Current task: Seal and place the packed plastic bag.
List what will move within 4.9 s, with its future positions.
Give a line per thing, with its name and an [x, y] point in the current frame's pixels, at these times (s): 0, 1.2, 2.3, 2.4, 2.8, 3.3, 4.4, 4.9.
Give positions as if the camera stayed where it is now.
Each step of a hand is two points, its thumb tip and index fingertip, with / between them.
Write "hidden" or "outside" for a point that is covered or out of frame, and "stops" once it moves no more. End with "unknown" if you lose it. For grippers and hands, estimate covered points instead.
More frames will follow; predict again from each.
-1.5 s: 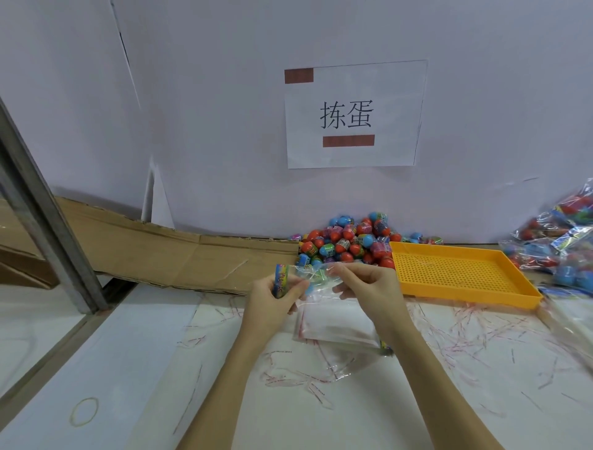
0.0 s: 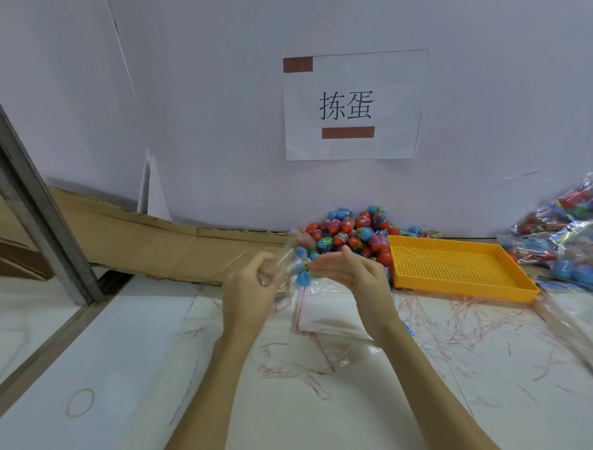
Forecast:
clear plastic bag with colorful header: [283, 263] [295, 285] [304, 290] [305, 290] [302, 302] [297, 307] [285, 295] [302, 284]
blue toy egg with green wrapper: hidden hidden [340, 259] [333, 257] [315, 272] [298, 287] [277, 296] [298, 286]
left hand: [288, 270]/[280, 263] [301, 280]/[293, 277] [323, 294]/[306, 258] [322, 295]/[305, 258] [325, 291]/[310, 263] [317, 294]/[317, 273] [282, 246]/[284, 260] [312, 296]/[292, 248]
right hand: [343, 248]/[317, 258] [330, 277]/[325, 269] [330, 251]/[339, 235] [323, 259]/[335, 245] [319, 275]/[309, 258] [307, 287]/[308, 277] [360, 268]/[362, 259] [369, 261]/[369, 253]

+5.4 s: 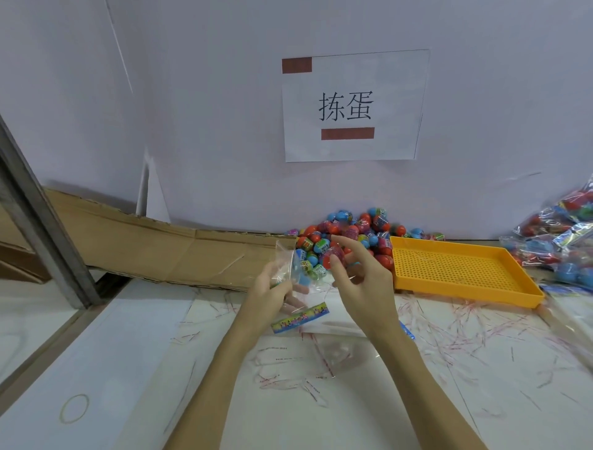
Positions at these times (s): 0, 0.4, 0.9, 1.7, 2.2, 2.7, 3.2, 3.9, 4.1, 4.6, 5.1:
clear plastic bag with colorful header: [293, 288] [302, 285] [303, 294] [298, 296] [303, 296] [297, 284] [297, 273] [289, 262] [285, 262] [273, 274] [272, 268]
blue toy egg with green wrapper: [293, 291] [290, 292] [295, 296] [288, 289] [295, 289] [288, 277] [289, 266] [289, 259] [286, 259] [277, 270] [276, 263]
red toy egg: [331, 258] [331, 254] [325, 248] [315, 279] [315, 290] [306, 293] [300, 286] [278, 273] [277, 272] [278, 289] [273, 283]
left hand: [286, 284]/[289, 259] [315, 297]/[303, 267] [325, 297]/[316, 271] [317, 293]/[308, 274] [307, 297]/[311, 271] [300, 279]/[297, 269] [291, 267]/[298, 269] [289, 267]/[297, 266] [292, 269]/[292, 265] [282, 260]/[286, 267] [278, 258]/[287, 259]
right hand: [333, 255]/[333, 237] [325, 262]/[333, 247] [327, 258]/[327, 227] [323, 269]/[314, 266] [316, 280]/[314, 277] [311, 297]/[303, 291] [309, 279]/[308, 278] [300, 294]/[281, 274] [302, 286]/[284, 268] [292, 292]/[282, 264] [291, 289]/[278, 274]

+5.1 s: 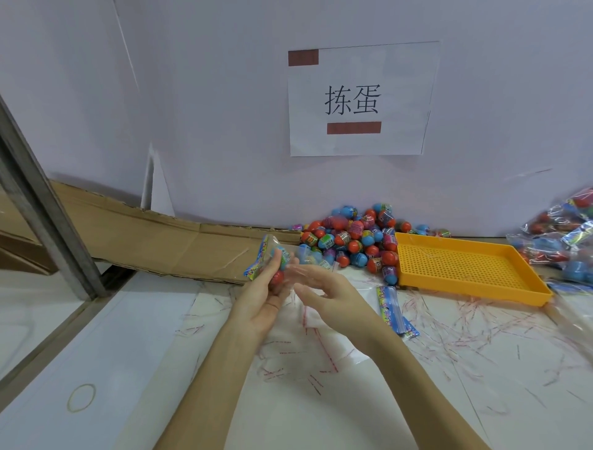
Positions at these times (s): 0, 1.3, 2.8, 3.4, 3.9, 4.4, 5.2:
clear plastic bag with colorful header: [276, 263] [284, 267] [302, 270] [297, 267] [287, 274] [290, 275] [300, 272]
blue toy egg with green wrapper: [281, 258] [274, 277] [291, 287] hidden hidden hidden hidden
red toy egg: [277, 277] [291, 275] [307, 287] [302, 292] [295, 296] [297, 297] [304, 302]
red toy egg: hidden [375, 261] [323, 252] [286, 274] [277, 272] [278, 272] [295, 278]
blue toy egg with purple wrapper: hidden hidden hidden hidden hidden [361, 254] [315, 252]
left hand: [282, 253]/[292, 253] [307, 277]/[291, 263] [327, 288]/[307, 263] [311, 269]/[300, 265] [295, 265]/[288, 267] [302, 267]/[296, 267] [323, 283]/[304, 263]
right hand: [296, 284]/[283, 268] [371, 260]/[363, 249] [317, 259]/[322, 241] [319, 256]/[309, 253] [373, 289]/[373, 289] [349, 252]/[355, 241] [320, 260]/[316, 241]

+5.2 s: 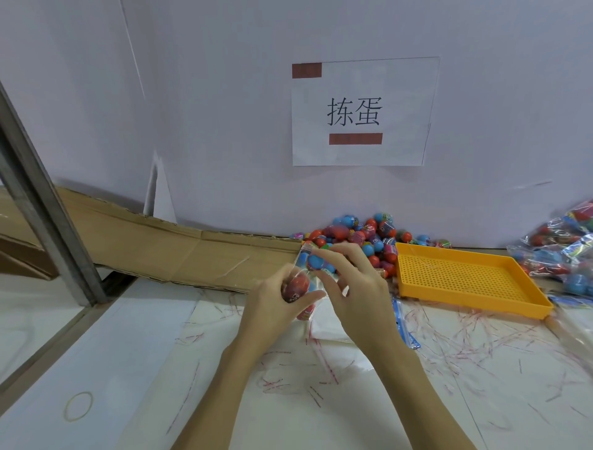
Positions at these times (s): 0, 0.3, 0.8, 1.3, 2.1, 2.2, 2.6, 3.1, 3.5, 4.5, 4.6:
clear plastic bag with colorful header: [301, 281] [303, 282] [303, 283] [303, 282] [303, 286] [303, 286] [299, 279] [309, 289] [315, 298] [316, 310] [317, 311]
blue toy egg with green wrapper: hidden hidden hidden hidden hidden hidden hidden [303, 313] [312, 318] [320, 328] [321, 329]
red toy egg: [305, 312] [304, 313] [306, 309] [304, 307] [306, 308] [305, 309] [302, 306] [323, 309] [331, 314] [334, 331] [334, 331]
red toy egg: [296, 287] [293, 289] [293, 288] [290, 287] [288, 286] [289, 286] [283, 282] [296, 292] [302, 298] [315, 307] [316, 308]
blue toy egg with purple wrapper: [316, 262] [311, 266] [312, 265] [308, 273] [307, 274] [308, 276] [304, 274] [313, 285] [318, 292] hidden hidden
left hand: [324, 292]/[305, 272] [320, 291]/[305, 277] [321, 289]/[308, 265] [318, 291]/[307, 264] [314, 284]/[308, 262] [314, 286]/[308, 261] [314, 274]/[304, 254] [297, 254]/[304, 260] [284, 261]/[299, 266] [309, 276]/[314, 269] [310, 277]/[316, 271]
right hand: [321, 269]/[318, 250] [313, 275]/[313, 255] [317, 273]/[312, 253] [317, 276]/[306, 262] [310, 279]/[299, 263] [311, 280]/[298, 268] [320, 270]/[311, 252] [331, 262]/[322, 270] [334, 266]/[329, 266] [317, 274]/[317, 266] [319, 275]/[319, 267]

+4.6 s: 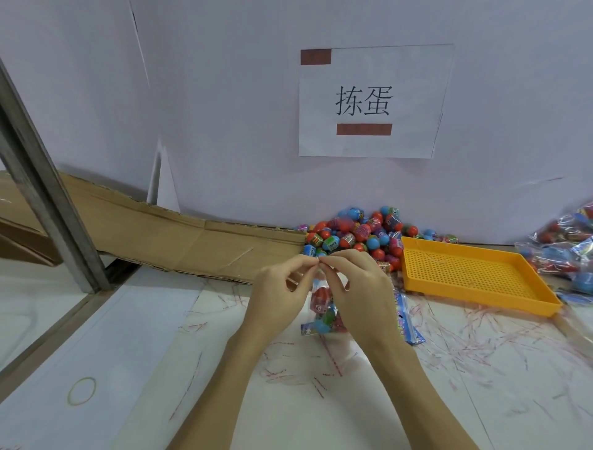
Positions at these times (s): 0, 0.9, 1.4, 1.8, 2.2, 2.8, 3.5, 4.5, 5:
clear plastic bag with colorful header: [322, 302] [295, 276] [289, 284] [304, 290] [309, 294] [320, 293] [328, 295] stops
blue toy egg with green wrapper: [325, 321] [283, 290] [279, 304] [293, 309] [299, 314] [313, 311] [322, 312] stops
red toy egg: [339, 324] [299, 291] [297, 303] [313, 306] [319, 312] [333, 307] [342, 307] stops
red toy egg: [321, 300] [281, 272] [277, 281] [288, 283] [298, 290] [306, 289] [313, 291] stops
blue toy egg with purple wrapper: hidden [298, 272] [294, 279] [307, 281] [315, 288] [323, 285] [331, 286] stops
left hand: [315, 268]/[322, 263] [270, 247]/[275, 246] [263, 249]/[268, 249] [277, 254]/[284, 253] [290, 257]/[295, 255] [286, 261]/[297, 262] [298, 270]/[299, 263] [293, 273]/[301, 262] [302, 268]/[301, 261]
right hand: [324, 267]/[324, 259] [383, 257]/[386, 261] [353, 278]/[363, 292] [337, 256]/[333, 250] [338, 253]/[336, 257] [339, 264]/[337, 261] [349, 263]/[347, 260] [355, 271]/[347, 266] [345, 268]/[346, 264]

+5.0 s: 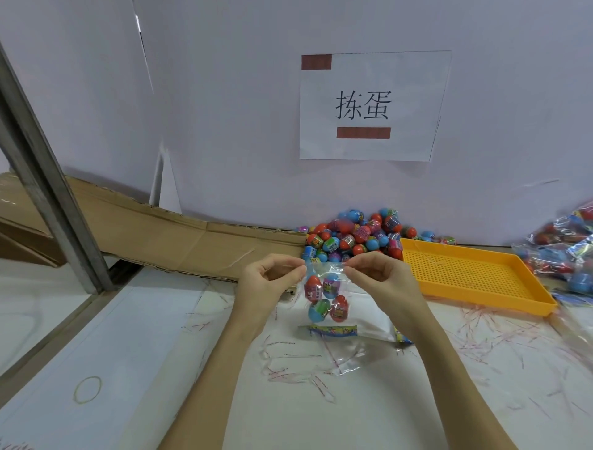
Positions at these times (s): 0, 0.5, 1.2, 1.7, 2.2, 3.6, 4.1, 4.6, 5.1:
clear plastic bag with colorful header: [327, 299] [323, 299] [326, 287] [331, 283] [325, 282] [333, 261] [321, 276] [324, 272] [310, 275]
blue toy egg with green wrapper: [320, 310] [314, 312] [334, 299] [344, 293] [336, 291] [329, 252] [312, 268] [316, 261] [305, 272]
red toy egg: [339, 308] [334, 310] [333, 276] [342, 272] [330, 271] [326, 272] [314, 290] [318, 283] [304, 291]
red toy egg: [313, 289] [309, 289] [311, 296] [322, 299] [317, 300] [350, 260] [336, 272] [340, 264] [323, 267]
blue toy egg with purple wrapper: [331, 285] [327, 289] [316, 280] [320, 280] [310, 282] [350, 278] [339, 290] [343, 282] [329, 284]
left hand: [303, 269]/[302, 261] [298, 268]/[300, 254] [301, 261]/[306, 266] [302, 256]/[303, 262] [306, 260]/[304, 273] [310, 254]/[310, 267] [294, 249]/[298, 266] [302, 257]/[306, 265] [266, 243]/[274, 269]
right hand: [346, 269]/[346, 264] [342, 273]/[343, 264] [335, 265]/[332, 265] [353, 256]/[347, 263] [343, 254]/[344, 278] [362, 241]/[344, 255] [346, 249]/[327, 253] [351, 245]/[336, 250] [322, 290]/[330, 270]

